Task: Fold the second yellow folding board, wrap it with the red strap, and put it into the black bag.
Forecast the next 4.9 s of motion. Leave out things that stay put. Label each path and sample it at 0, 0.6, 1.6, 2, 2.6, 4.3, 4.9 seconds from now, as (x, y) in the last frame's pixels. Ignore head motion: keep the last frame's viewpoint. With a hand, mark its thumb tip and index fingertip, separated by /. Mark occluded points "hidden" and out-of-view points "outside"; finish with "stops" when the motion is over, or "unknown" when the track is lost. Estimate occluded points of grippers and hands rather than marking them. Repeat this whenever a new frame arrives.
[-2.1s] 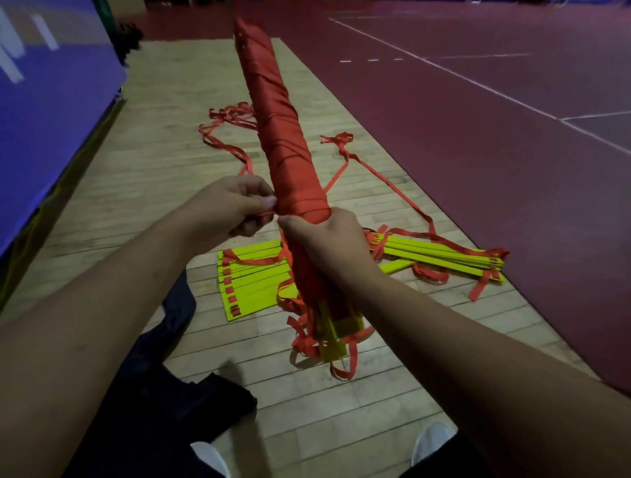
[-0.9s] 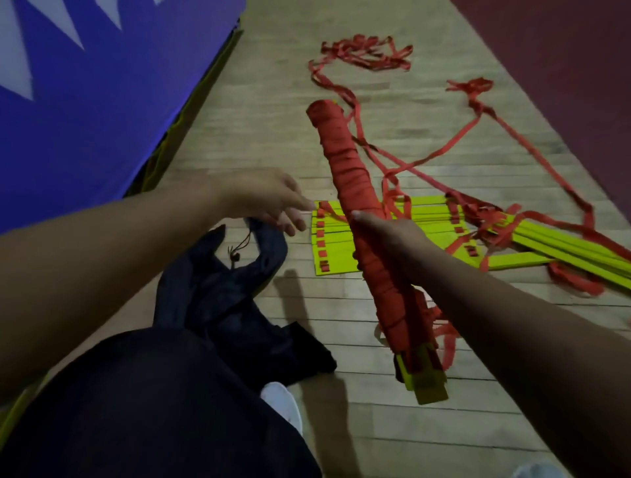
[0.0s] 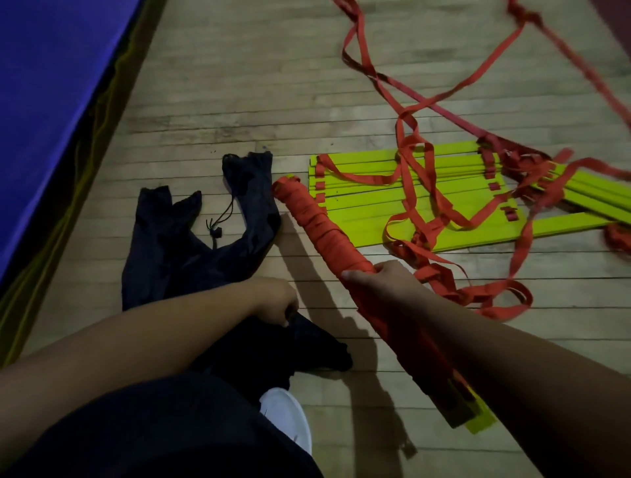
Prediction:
yellow folded board wrapped in red strap: (370, 294) (457, 272) outside outside hidden outside outside
long black fabric bag: (276, 345) (333, 305) hidden hidden hidden outside hidden
left hand: (288, 322)/(287, 316) (322, 156)/(331, 164) outside outside outside outside/(610, 116) outside
right hand: (338, 271)/(356, 289) (416, 236)/(421, 265) unknown

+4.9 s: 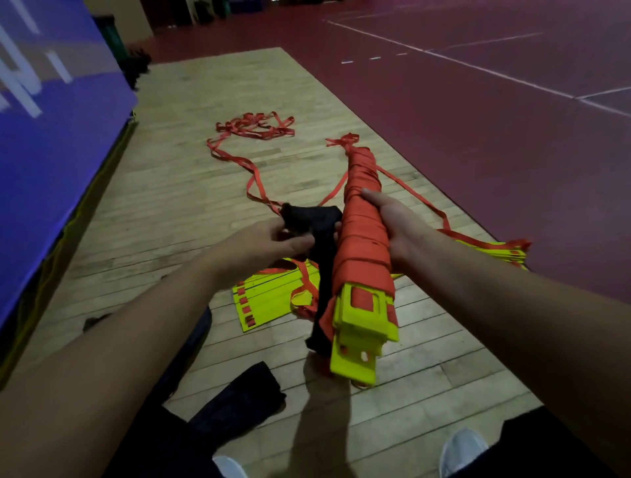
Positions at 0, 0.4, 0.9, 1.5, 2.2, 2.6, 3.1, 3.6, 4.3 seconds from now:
yellow folded board wrapped in red strap: (362, 241) (370, 257) (337, 258) (363, 257) (359, 251) (336, 247) (339, 288) (339, 298) (340, 295)
long black fabric bag: (320, 266) (319, 276) (311, 292) (307, 291) (299, 293) (248, 277) (187, 251) (215, 283) (237, 269)
left hand: (310, 237)/(315, 235) (277, 216)/(287, 214) (304, 228)/(315, 227) (299, 229)/(309, 240) (291, 224)/(302, 240) (194, 188)/(206, 194) (198, 162)/(205, 168) (228, 187)/(228, 184) (190, 204)/(189, 203)
right hand: (353, 192)/(342, 218) (346, 209)/(345, 230) (311, 208)/(309, 233) (336, 211)/(341, 231) (330, 217)/(345, 240) (305, 231)/(315, 246) (294, 260)/(315, 282) (283, 273)/(314, 280) (293, 261)/(313, 280)

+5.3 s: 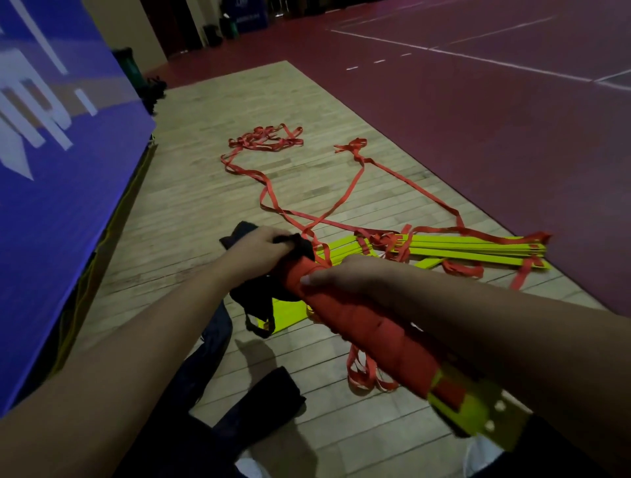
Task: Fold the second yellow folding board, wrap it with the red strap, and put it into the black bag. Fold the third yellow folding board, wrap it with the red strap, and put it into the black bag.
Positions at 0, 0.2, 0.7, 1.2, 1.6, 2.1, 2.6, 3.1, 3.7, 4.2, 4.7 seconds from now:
yellow folded board wrapped in red strap: (355, 320) (341, 303) hidden hidden hidden hidden hidden hidden hidden hidden hidden
long black fabric bag: (258, 286) (297, 268) (313, 292) (315, 294) (314, 294) (238, 270) (205, 327) (215, 363) (204, 367) stops
yellow slatted folding board with loose red straps: (293, 307) (293, 307) (293, 307) (293, 307) (293, 307) (293, 307) (293, 307) (293, 307) (268, 254) (250, 243) (265, 307)
left hand: (295, 238)/(305, 242) (308, 250)/(321, 248) (269, 196)/(278, 188) (256, 200)/(267, 198) (255, 212)/(270, 210) (217, 322)/(228, 283) (213, 331)/(206, 312) (227, 335)/(214, 320) (265, 302)/(265, 300) (252, 278)/(239, 306) (265, 243)/(265, 236)
right hand: (299, 284)/(322, 293) (324, 273)/(315, 279) (353, 214)/(350, 226) (326, 203)/(327, 200) (279, 243)/(286, 213) (199, 200)/(196, 188) (223, 254)/(233, 245) (287, 312)/(295, 319) (292, 302)/(292, 305) (294, 268)/(291, 266) (312, 250)/(316, 256)

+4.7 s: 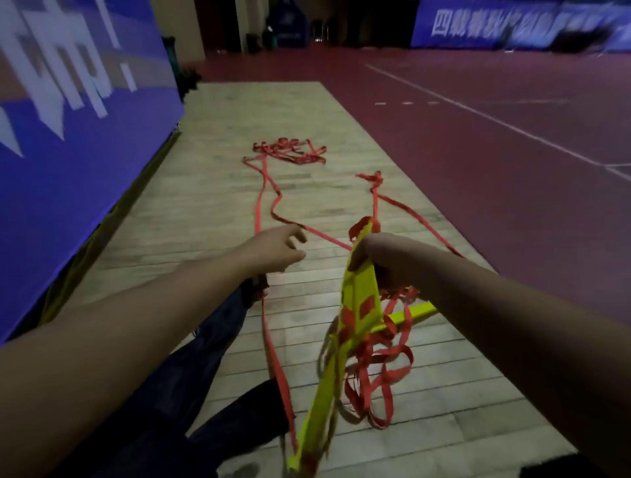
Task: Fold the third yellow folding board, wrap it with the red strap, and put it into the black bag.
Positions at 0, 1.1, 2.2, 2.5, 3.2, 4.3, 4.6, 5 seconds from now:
yellow slatted folding board with loose red straps: (350, 320) (463, 347) (410, 290) (424, 242) (415, 252) (402, 276) (406, 279) (409, 283)
left hand: (306, 253)/(305, 247) (308, 219)/(300, 219) (263, 191)/(254, 211) (298, 215)/(300, 248) (344, 205)/(361, 208) (362, 222)/(364, 215) (360, 225)/(367, 219) (356, 230)/(364, 222)
right hand: (353, 270)/(356, 277) (433, 334)/(423, 326) (417, 251)/(414, 260) (409, 231)/(404, 241) (412, 229)/(411, 228) (392, 248)/(385, 258) (381, 250)/(379, 244) (394, 260)/(385, 256)

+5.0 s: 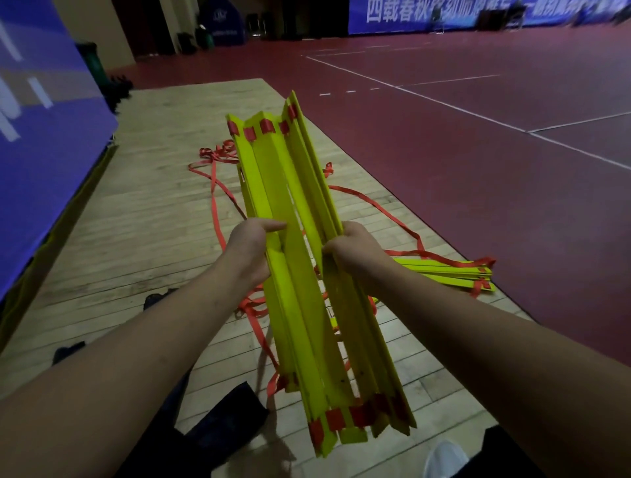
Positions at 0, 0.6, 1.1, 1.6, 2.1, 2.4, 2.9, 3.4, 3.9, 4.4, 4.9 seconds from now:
yellow slatted folding board with loose red straps: (311, 271) (307, 276) (319, 264) (327, 252) (319, 256) (322, 272) (321, 277) (338, 272) (355, 264) (370, 233) (375, 233)
left hand: (287, 225)/(295, 217) (282, 196)/(295, 205) (283, 198)/(287, 210) (260, 206)/(268, 215) (286, 212)/(299, 210) (269, 195)/(294, 202) (270, 183)/(278, 196) (249, 171)/(264, 203) (258, 202)/(256, 211) (331, 281)/(323, 283) (337, 317)/(325, 287)
right hand: (326, 249)/(318, 246) (295, 263)/(298, 262) (318, 265)/(318, 270) (322, 256)/(324, 252) (305, 239)/(312, 248) (297, 252)/(318, 248) (308, 287)/(304, 270) (311, 277)/(324, 283) (324, 271)/(336, 279) (346, 201)/(345, 219) (370, 197)/(379, 203)

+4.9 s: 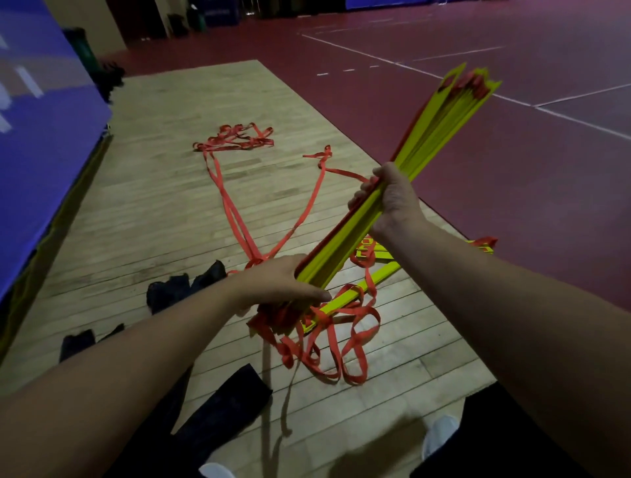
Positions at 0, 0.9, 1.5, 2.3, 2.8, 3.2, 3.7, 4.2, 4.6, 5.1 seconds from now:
yellow slatted folding board with loose red straps: (370, 212) (341, 281) (354, 266) (332, 261) (312, 264) (316, 262) (337, 253) (338, 258) (336, 250) (332, 262)
left hand: (332, 297)/(320, 268) (284, 301)/(289, 262) (232, 223)/(229, 238) (220, 178)/(249, 208) (233, 161)/(235, 174) (241, 168)/(259, 182) (209, 163)/(208, 169) (259, 233)/(261, 204) (292, 254)/(295, 233) (252, 201)/(253, 197)
right hand: (364, 175)/(372, 181) (302, 308)/(290, 277) (324, 280)/(316, 262) (288, 259)/(293, 246) (270, 217)/(272, 231) (277, 240)/(279, 242) (292, 231)/(300, 232) (291, 253)/(295, 249) (292, 243)/(293, 245) (302, 248)/(300, 242)

